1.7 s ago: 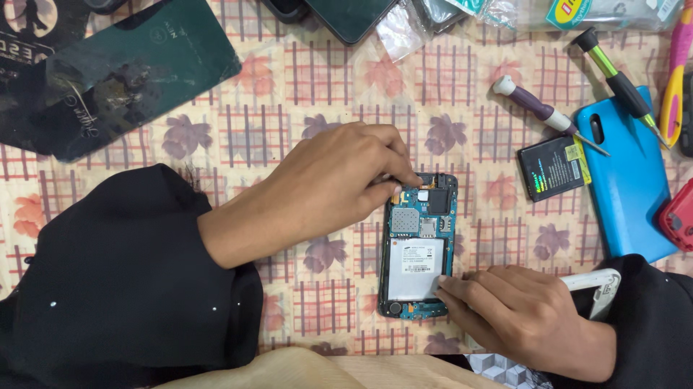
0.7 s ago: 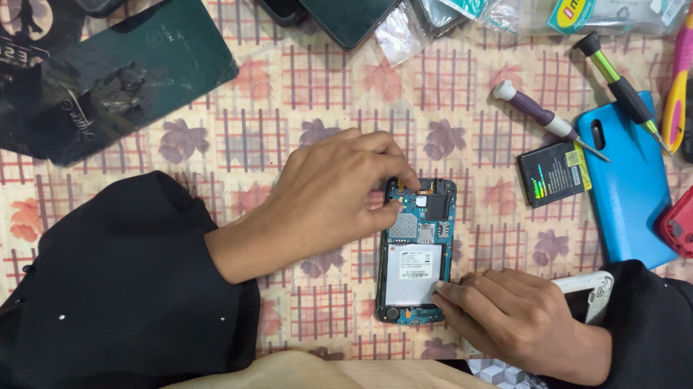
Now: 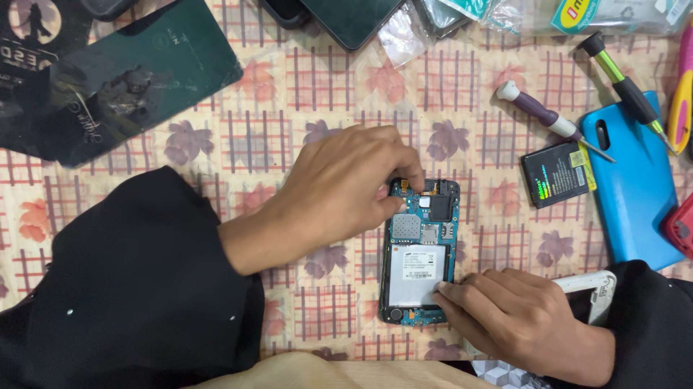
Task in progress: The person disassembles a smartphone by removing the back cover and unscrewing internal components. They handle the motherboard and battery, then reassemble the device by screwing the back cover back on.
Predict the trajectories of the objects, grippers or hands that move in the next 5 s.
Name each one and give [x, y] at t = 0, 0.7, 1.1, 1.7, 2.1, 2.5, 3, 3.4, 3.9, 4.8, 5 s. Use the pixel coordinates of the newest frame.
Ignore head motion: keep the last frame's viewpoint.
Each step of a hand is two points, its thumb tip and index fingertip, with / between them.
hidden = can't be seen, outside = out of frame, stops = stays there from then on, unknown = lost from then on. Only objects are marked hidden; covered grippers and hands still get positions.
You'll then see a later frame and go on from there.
left hand: [394, 201]/[406, 187] [394, 215]/[401, 204] [387, 212]/[398, 207] [382, 211]/[396, 203] [381, 211]/[393, 202] [411, 256]/[410, 183] [408, 245]/[436, 183] [414, 248]/[438, 190] [408, 211]/[410, 169] [400, 206]/[396, 182] [399, 206]/[393, 184]
right hand: [443, 302]/[449, 288] [443, 305]/[453, 292] [436, 320]/[447, 295] [417, 332]/[427, 304] [476, 266]/[469, 247] [482, 245]/[468, 214] [474, 265]/[466, 248] [469, 269]/[469, 256] [466, 268]/[463, 252] stops

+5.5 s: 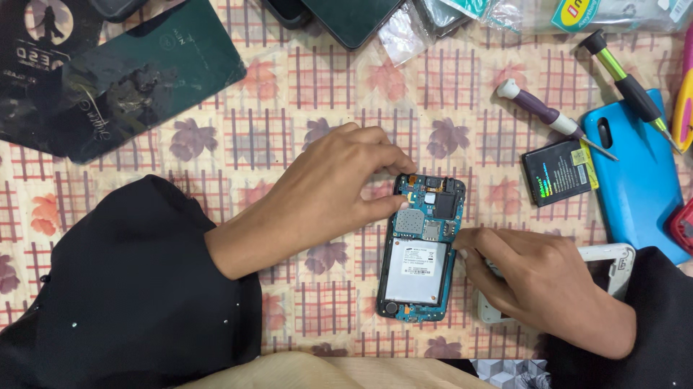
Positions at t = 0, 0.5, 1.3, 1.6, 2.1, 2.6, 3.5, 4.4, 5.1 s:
left hand: [398, 206]/[399, 175] [393, 200]/[397, 175] [396, 196]/[397, 165] [405, 198]/[406, 176] [414, 179]/[407, 167] [414, 173]/[404, 159] [398, 187]/[409, 179] [401, 178]/[404, 171] [398, 77]/outside

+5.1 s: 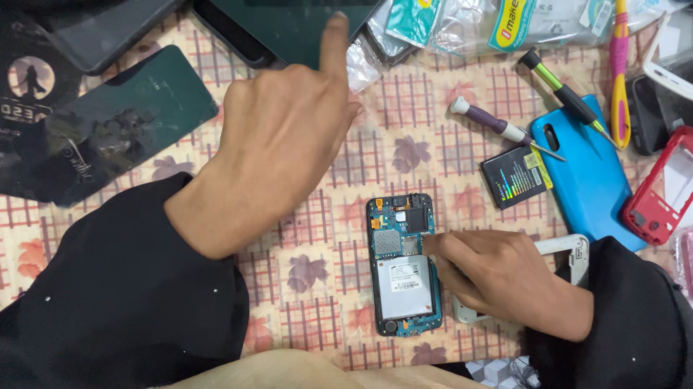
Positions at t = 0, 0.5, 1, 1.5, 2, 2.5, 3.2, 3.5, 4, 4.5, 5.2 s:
opened smartphone with blue motherboard: [404, 264] [406, 264] [405, 262] [407, 262] [409, 262] [411, 270] [411, 277] [412, 272] [410, 272] [412, 268] [420, 300]
white phone back frame: [556, 261] [556, 261] [556, 261] [556, 261] [556, 261] [524, 243] [419, 255] [416, 262] [416, 262] [416, 258] [425, 286]
left hand: [352, 108]/[326, 22] [337, 112]/[302, 3] [340, 108]/outside [351, 98]/outside [393, 144]/[381, 59] [411, 331]/[393, 200] [403, 298]/[391, 186] [398, 300]/[390, 197] [405, 269]/[384, 199] [407, 335]/[392, 204] [407, 312]/[416, 232]
right hand: [439, 263]/[435, 246] [439, 260]/[437, 248] [438, 259]/[437, 246] [441, 260]/[439, 247] [448, 257]/[437, 243] [553, 218]/[564, 149] [452, 222]/[455, 189] [444, 229]/[439, 193] [446, 342]/[420, 207] [454, 338]/[416, 205] [462, 250]/[444, 197]

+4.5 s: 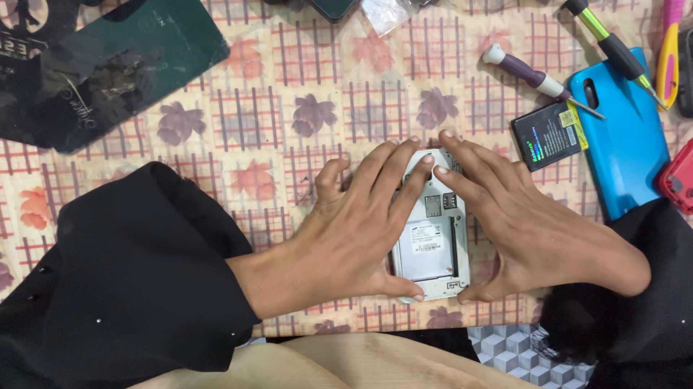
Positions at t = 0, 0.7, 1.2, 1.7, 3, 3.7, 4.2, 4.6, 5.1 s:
opened smartphone with blue motherboard: [429, 230] [437, 263] [447, 269] [450, 245] [440, 246] [437, 250] [437, 258] [436, 249] [445, 229]
white phone back frame: [430, 224] [439, 253] [450, 258] [454, 228] [446, 235] [444, 240] [442, 248] [441, 238] [454, 215]
left hand: [420, 299]/[413, 160] [423, 274]/[441, 188] [443, 250]/[427, 226] [444, 235]/[435, 197] [419, 205]/[429, 202] [401, 218]/[421, 192] [403, 222]/[413, 206] [400, 216]/[405, 202] [420, 201]/[429, 153]
right hand: [467, 304]/[439, 163] [485, 213]/[468, 157] [487, 229]/[474, 229] [472, 238]/[458, 217] [470, 268]/[452, 235] [471, 281]/[455, 240] [471, 301]/[458, 256] [463, 304]/[445, 255] [467, 278]/[456, 231]

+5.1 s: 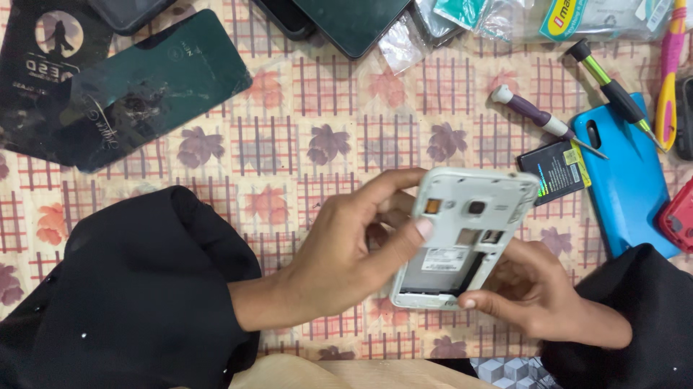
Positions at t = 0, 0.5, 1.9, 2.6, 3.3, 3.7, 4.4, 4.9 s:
opened smartphone with blue motherboard: [450, 252] [470, 244] [490, 295] [490, 269] [453, 232] [476, 298] [500, 288] [512, 252]
white phone back frame: [459, 238] [486, 229] [495, 334] [490, 265] [451, 232] [468, 298] [499, 302] [512, 257]
left hand: [428, 227]/[437, 180] [433, 278]/[404, 282] [465, 339]/[479, 310] [457, 292]/[458, 266] [409, 186]/[402, 209] [446, 238]/[431, 258] [472, 333]/[480, 298] [453, 290]/[470, 241]
right hand: [470, 300]/[460, 252] [474, 277]/[480, 246] [514, 348]/[529, 304] [557, 286]/[542, 242] [566, 247]/[560, 213] [527, 321]/[521, 318] [544, 294]/[551, 266] [575, 258]/[583, 236]

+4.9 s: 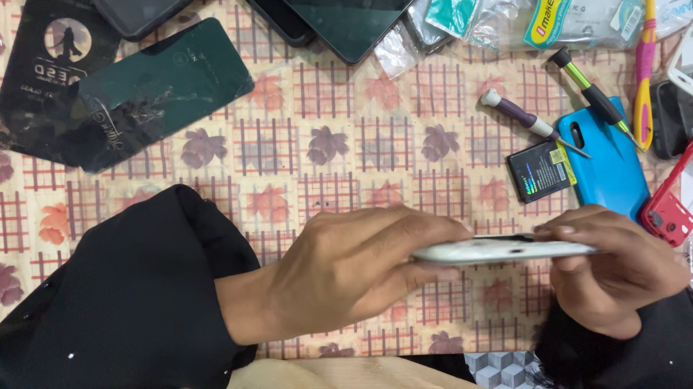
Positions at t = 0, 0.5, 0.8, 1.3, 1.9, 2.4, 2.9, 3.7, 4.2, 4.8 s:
opened smartphone with blue motherboard: [501, 247] [494, 260] [498, 218] [464, 254] [428, 250] [417, 247] stops
white phone back frame: [501, 252] [494, 258] [498, 211] [454, 252] [428, 247] [418, 243] stops
left hand: [446, 279]/[461, 231] [401, 220]/[431, 223] [435, 198]/[437, 176] [453, 292]/[455, 257] [393, 242]/[398, 177] [286, 191]/[283, 199] [284, 168]/[286, 174] [302, 182]/[294, 188] [360, 206]/[368, 196] [398, 240]/[395, 230]
right hand: [560, 251]/[567, 230] [519, 280]/[541, 247] [529, 237]/[563, 207] [511, 297]/[519, 276] [454, 335]/[438, 305] [528, 218]/[528, 209] [520, 170]/[525, 167] [508, 179]/[509, 172] [562, 135]/[577, 110] [534, 129]/[539, 91]

